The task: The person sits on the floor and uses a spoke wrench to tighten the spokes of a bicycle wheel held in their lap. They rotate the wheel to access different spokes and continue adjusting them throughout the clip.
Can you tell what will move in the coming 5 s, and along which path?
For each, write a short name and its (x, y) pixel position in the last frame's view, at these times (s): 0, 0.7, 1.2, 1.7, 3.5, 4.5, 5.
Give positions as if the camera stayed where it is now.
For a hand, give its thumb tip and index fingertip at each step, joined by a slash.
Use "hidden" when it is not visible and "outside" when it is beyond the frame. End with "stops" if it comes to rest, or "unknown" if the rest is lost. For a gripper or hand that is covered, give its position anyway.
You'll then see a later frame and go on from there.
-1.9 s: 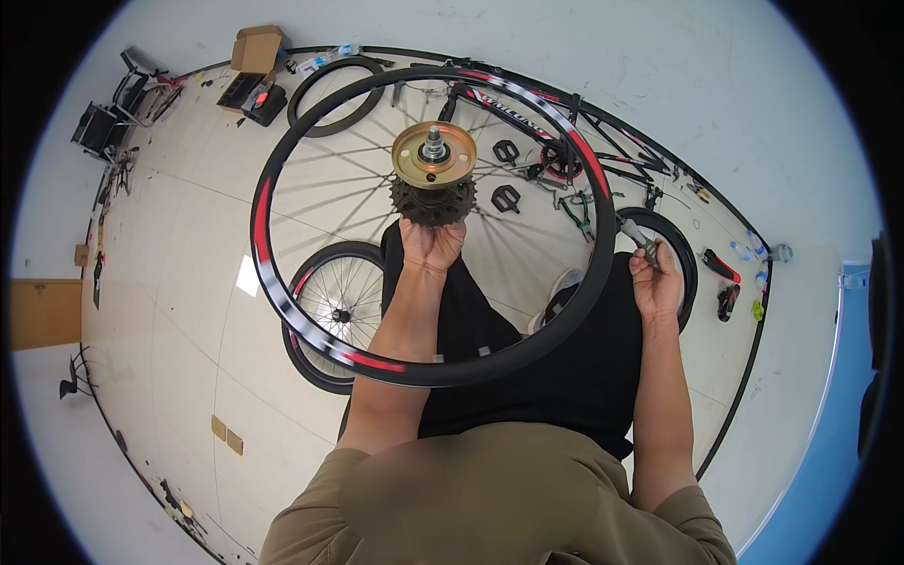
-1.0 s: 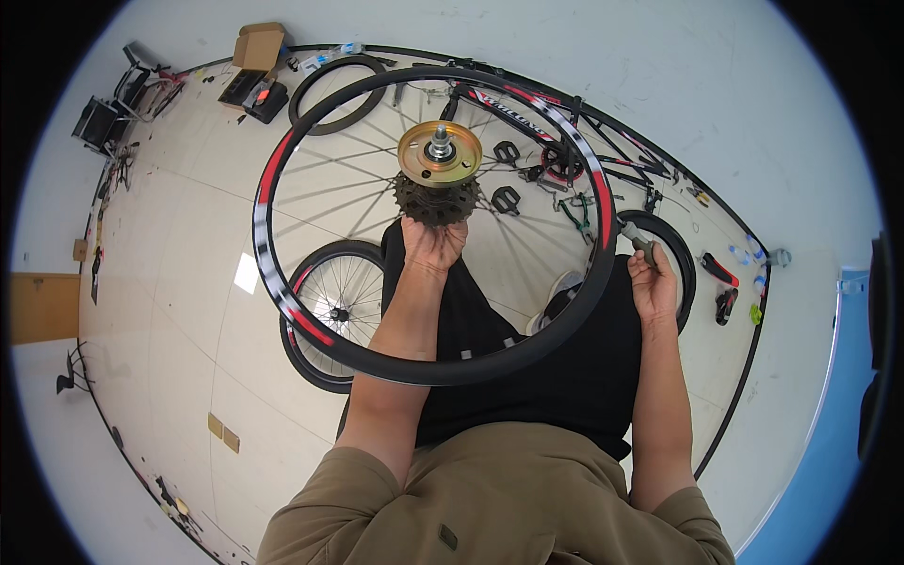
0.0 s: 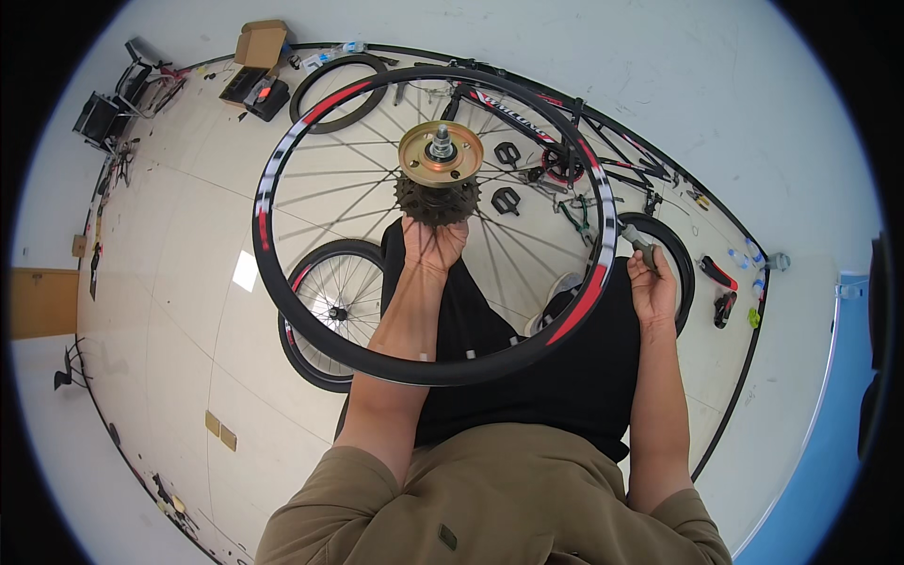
bicycle rear wheel with sprockets and brass hub plate: (438, 192) (438, 192) (437, 193) (439, 193) (440, 192) (457, 189) (444, 184)
grey-handled tool with metal tip: (637, 242) (638, 242) (638, 241) (638, 241) hidden (425, 124) (351, 135)
left hand: (417, 184)/(450, 175) (420, 182)/(449, 174) (422, 183)/(450, 174) (421, 182)/(452, 174) (418, 183)/(450, 176) (429, 179)/(455, 163) (436, 180)/(456, 167)

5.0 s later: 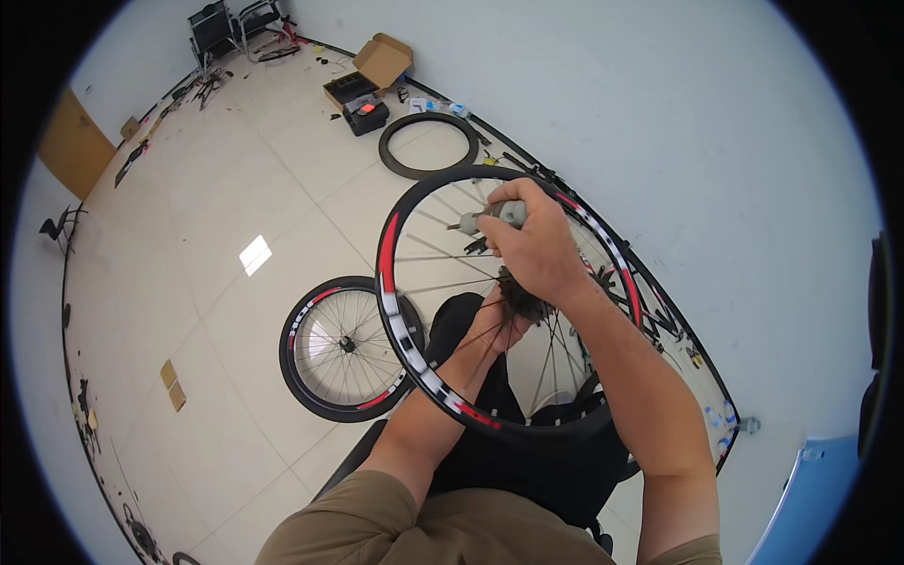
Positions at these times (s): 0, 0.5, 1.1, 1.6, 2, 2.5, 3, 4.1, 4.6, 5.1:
bicycle rear wheel with sprockets and brass hub plate: (525, 287) (524, 290) (522, 299) (522, 297) (537, 301) (533, 302) (519, 300) (487, 288) stops
grey-handled tool with metal tip: (490, 218) (602, 370) (570, 313) (618, 211) (580, 222) (686, 339) (636, 390) (627, 377) stops
left hand: (509, 276)/(528, 273) (502, 278)/(525, 276) (503, 285)/(528, 282) (503, 280)/(530, 279) (520, 286)/(541, 286) (513, 287)/(537, 287) (501, 282)/(526, 282) (471, 278)/(500, 276) stops
right hand: (487, 222)/(495, 206) (603, 363)/(603, 347) (562, 311)/(564, 295) (609, 196)/(617, 194) (591, 189)/(586, 183) (704, 338)/(696, 343) (644, 375)/(636, 379) stops

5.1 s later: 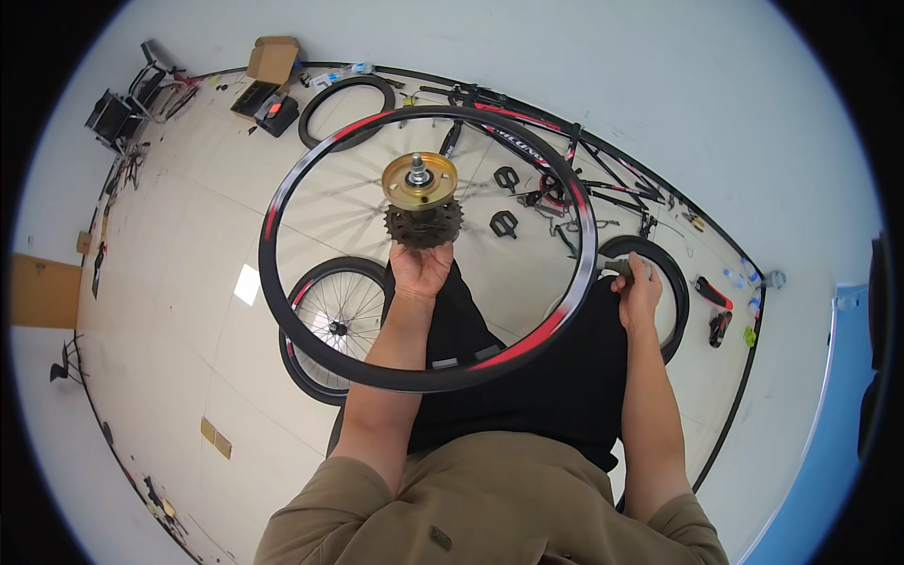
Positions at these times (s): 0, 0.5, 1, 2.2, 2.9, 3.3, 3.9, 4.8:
bicycle rear wheel with sprockets and brass hub plate: (424, 219) (427, 205) (437, 206) stops
grey-handled tool with metal tip: (613, 266) (618, 267) (621, 268) (620, 267) (619, 269) (619, 269) (638, 275) (639, 266)
right hand: (634, 253)/(632, 257) (635, 254)/(632, 259) (635, 254)/(633, 259) (634, 255)/(632, 259) (634, 256)/(632, 259) (638, 256)/(636, 261) (665, 262)/(648, 264) (652, 271)/(643, 264)

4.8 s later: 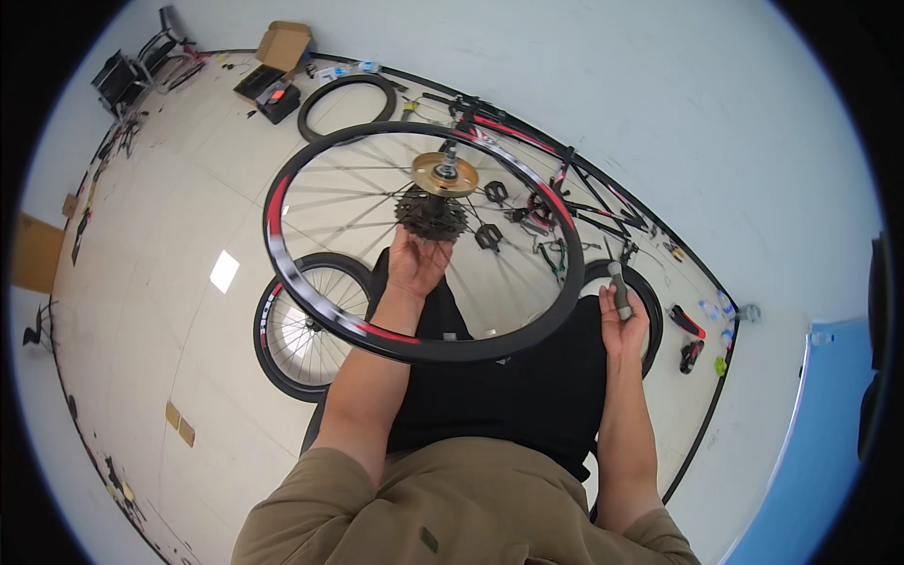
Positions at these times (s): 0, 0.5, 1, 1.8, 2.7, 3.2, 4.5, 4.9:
bicycle rear wheel with sprockets and brass hub plate: (432, 209) (414, 214) (423, 215) (487, 203) (690, 356) (655, 423) (649, 343) (649, 343)
grey-handled tool with metal tip: (619, 287) (586, 281) (559, 305) (612, 183) (720, 359) (672, 435) (594, 439) (648, 415)
left hand: (405, 214)/(432, 205) (395, 212)/(425, 203) (395, 215)/(420, 206) (442, 224)/(459, 221) (455, 233)/(454, 231) (454, 237)/(452, 237) (455, 242)/(453, 241) (459, 242)/(457, 241)
right hand: (631, 292)/(623, 286) (598, 290)/(588, 273) (578, 269)/(552, 274) (593, 155)/(590, 159) (713, 340)/(711, 343) (666, 420)/(663, 422) (590, 426)/(588, 432) (650, 407)/(646, 409)

